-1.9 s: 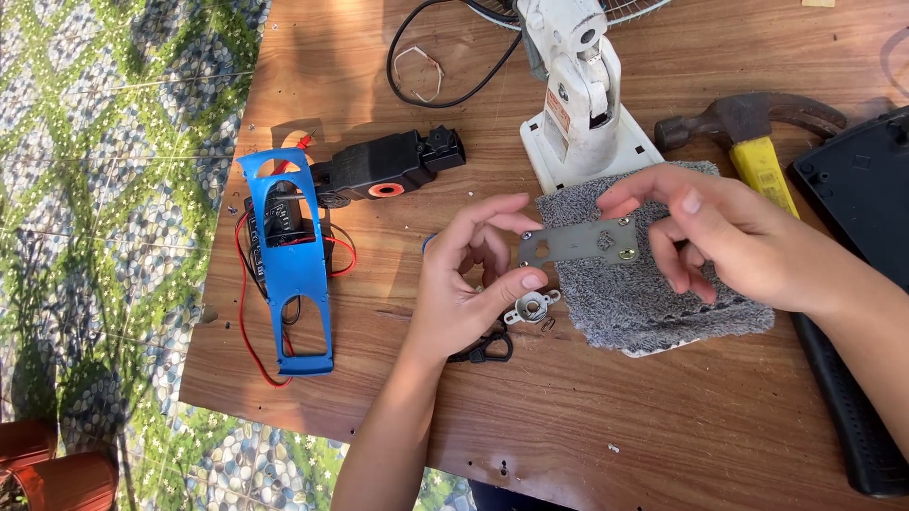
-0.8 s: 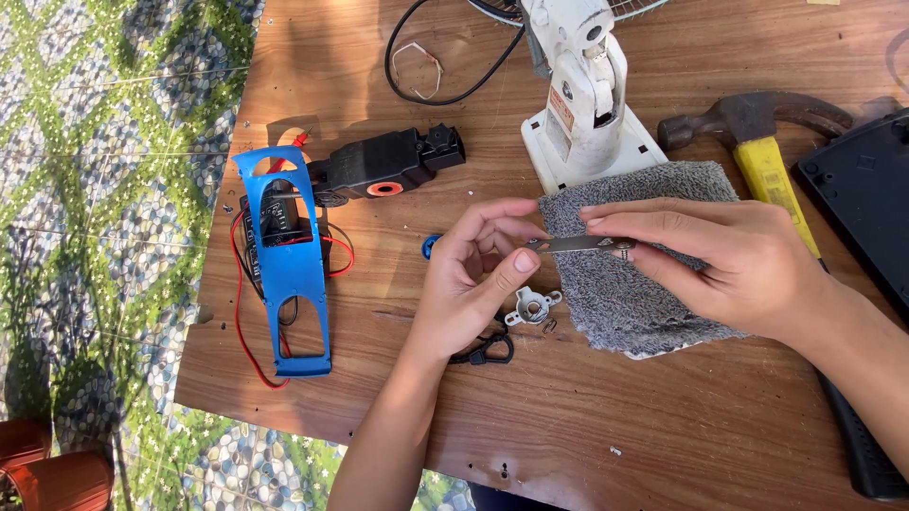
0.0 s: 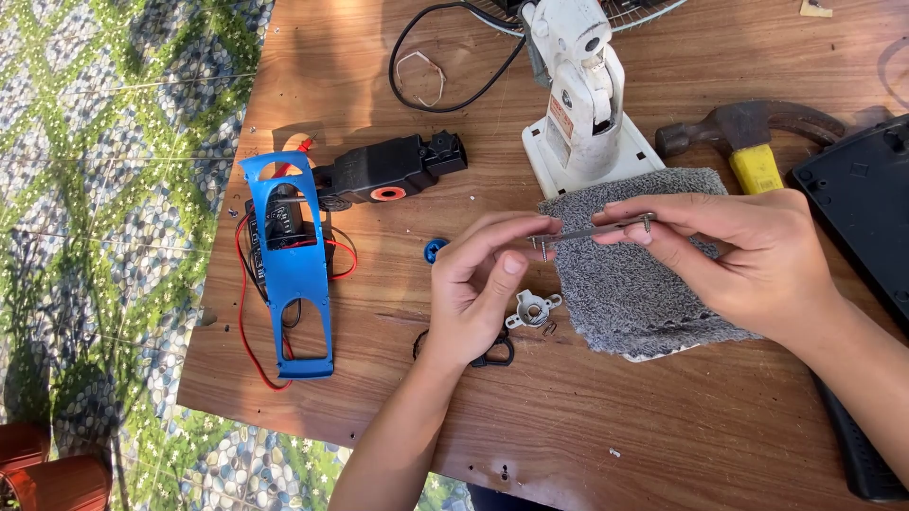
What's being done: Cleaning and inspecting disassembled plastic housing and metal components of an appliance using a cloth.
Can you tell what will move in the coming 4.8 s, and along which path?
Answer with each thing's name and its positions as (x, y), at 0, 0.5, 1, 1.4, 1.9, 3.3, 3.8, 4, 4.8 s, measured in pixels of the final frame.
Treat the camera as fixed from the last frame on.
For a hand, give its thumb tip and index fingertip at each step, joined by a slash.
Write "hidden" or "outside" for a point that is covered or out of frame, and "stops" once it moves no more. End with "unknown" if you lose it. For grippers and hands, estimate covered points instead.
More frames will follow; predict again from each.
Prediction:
left hand: (517, 254)/(547, 225) (537, 246)/(545, 226) (534, 244)/(543, 222) (530, 244)/(537, 226) (527, 244)/(537, 231) (530, 244)/(540, 235) stops
right hand: (631, 235)/(611, 210) (628, 237)/(609, 206) (628, 235)/(609, 204) (630, 236)/(615, 199) (632, 232)/(614, 209) (632, 223)/(612, 220) (633, 229)/(619, 228) (630, 228)/(615, 231) (623, 219)/(608, 223)

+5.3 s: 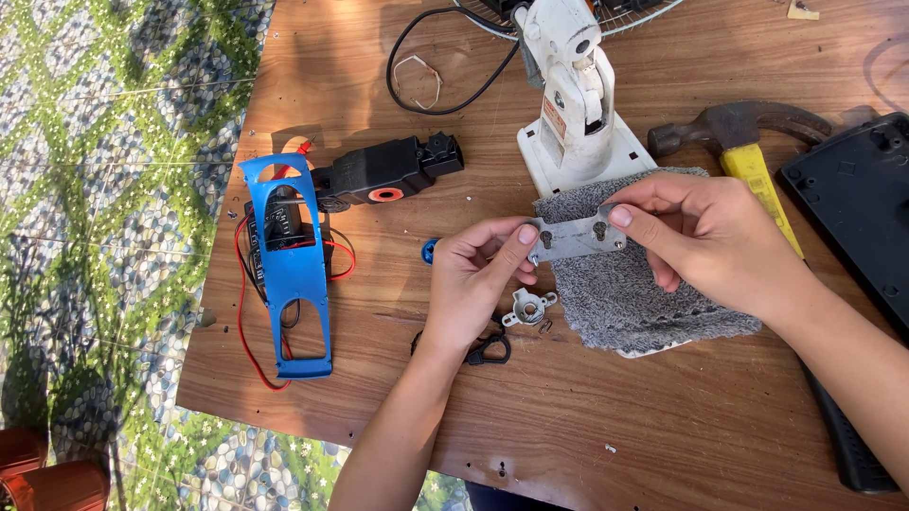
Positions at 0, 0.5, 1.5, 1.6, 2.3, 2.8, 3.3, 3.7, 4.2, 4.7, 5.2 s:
grey metal mounting plate: (574, 237) (574, 239) (531, 247) (503, 243) (448, 239) (445, 236) (433, 234) (430, 233) (465, 234) (547, 227) (547, 227)
folded grey cloth: (642, 270) (642, 270) (642, 270) (642, 270) (642, 270) (642, 270) (642, 270) (642, 270) (642, 270) (627, 248) (708, 165)
white plastic fan base with neck: (589, 158) (589, 158) (589, 158) (589, 158) (589, 158) (589, 158) (589, 158) (589, 158) (589, 158) (589, 158) (618, 180)
left hand: (530, 235)/(536, 226) (530, 235)/(535, 226) (504, 245)/(506, 229) (487, 241)/(489, 228) (450, 232)/(452, 228) (444, 230)/(432, 199) (434, 223)/(399, 166) (434, 219)/(429, 201) (474, 252)/(477, 251) (571, 189)/(516, 122) (644, 140)/(591, 114)
right hand: (614, 219)/(603, 224) (613, 224)/(601, 225) (601, 224)/(587, 228) (576, 217)/(562, 220) (510, 223)/(494, 212) (504, 219)/(490, 191) (499, 215)/(496, 213) (497, 212)/(496, 209) (669, 219)/(649, 191) (611, 327)/(613, 220) (724, 241)/(713, 174)

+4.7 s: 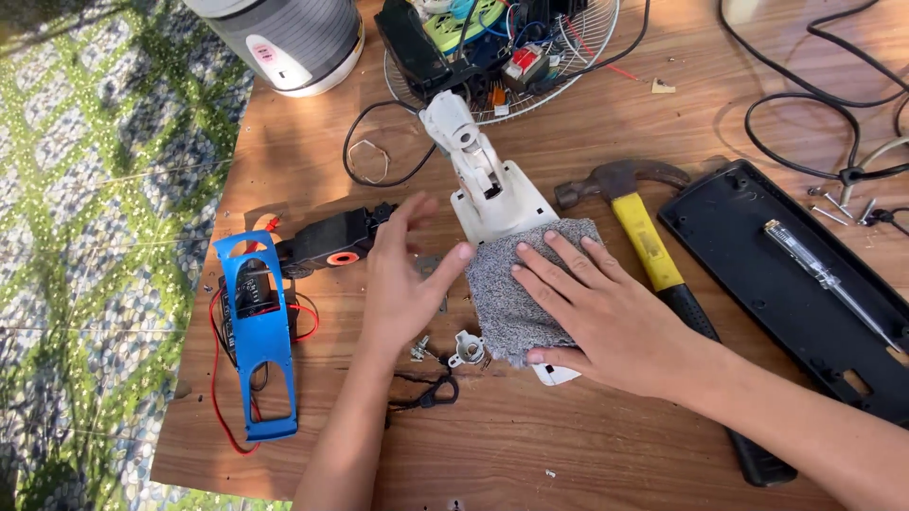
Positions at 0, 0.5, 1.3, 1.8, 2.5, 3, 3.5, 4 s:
folded grey cloth: (533, 291) (572, 222) (545, 313) (582, 208) (550, 269) (531, 295) (586, 313) (558, 319)
white plastic fan base with neck: (506, 213) (528, 235) (525, 238) (531, 255) (520, 221) (523, 216) (533, 250) (529, 243)
left hand: (471, 249)/(429, 199) (524, 206)/(490, 187) (524, 220)/(493, 178) (505, 219)/(484, 191) (526, 220)/(488, 177) (528, 223)/(480, 184) (526, 225)/(477, 187) (525, 228)/(480, 192)
right hand: (528, 360)/(513, 269) (586, 281)/(572, 230) (587, 349)/(537, 298) (599, 279)/(593, 268) (586, 317)/(540, 278) (579, 345)/(510, 315) (625, 333)/(595, 281) (603, 390)/(534, 335)

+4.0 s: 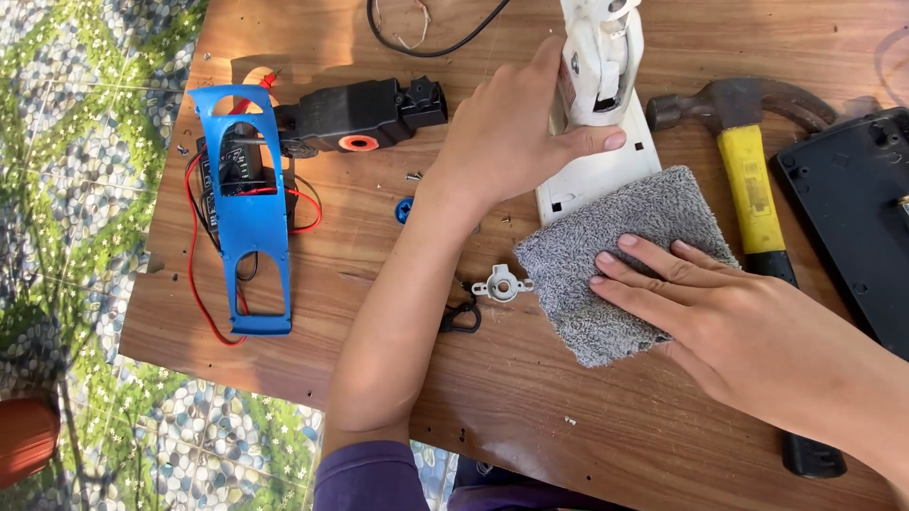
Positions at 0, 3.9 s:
left hand: (625, 142)/(566, 78) (423, 438)/(428, 407)

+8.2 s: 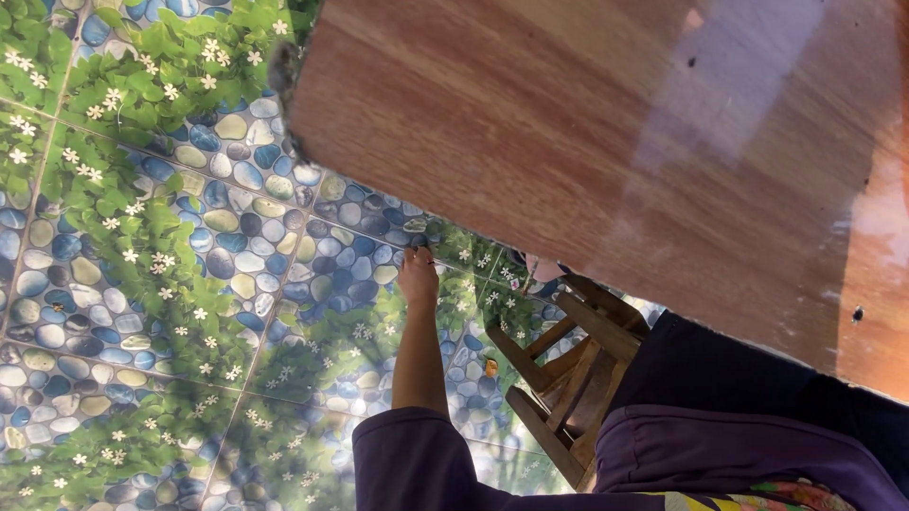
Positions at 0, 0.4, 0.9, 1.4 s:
small metal coil spring: hidden (514, 333) outside outside
left hand: (431, 266)/(428, 263) (548, 333)/(527, 317) outside outside

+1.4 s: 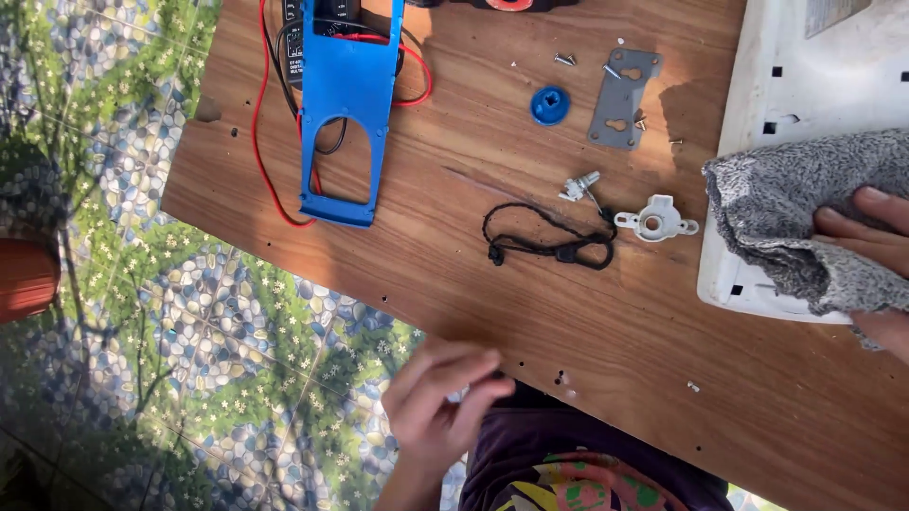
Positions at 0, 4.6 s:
folded grey cloth: (817, 216) outside
left hand: (510, 382)/(493, 363) outside/(345, 243)
right hand: (849, 310)/(829, 233) (621, 489)/(633, 477)

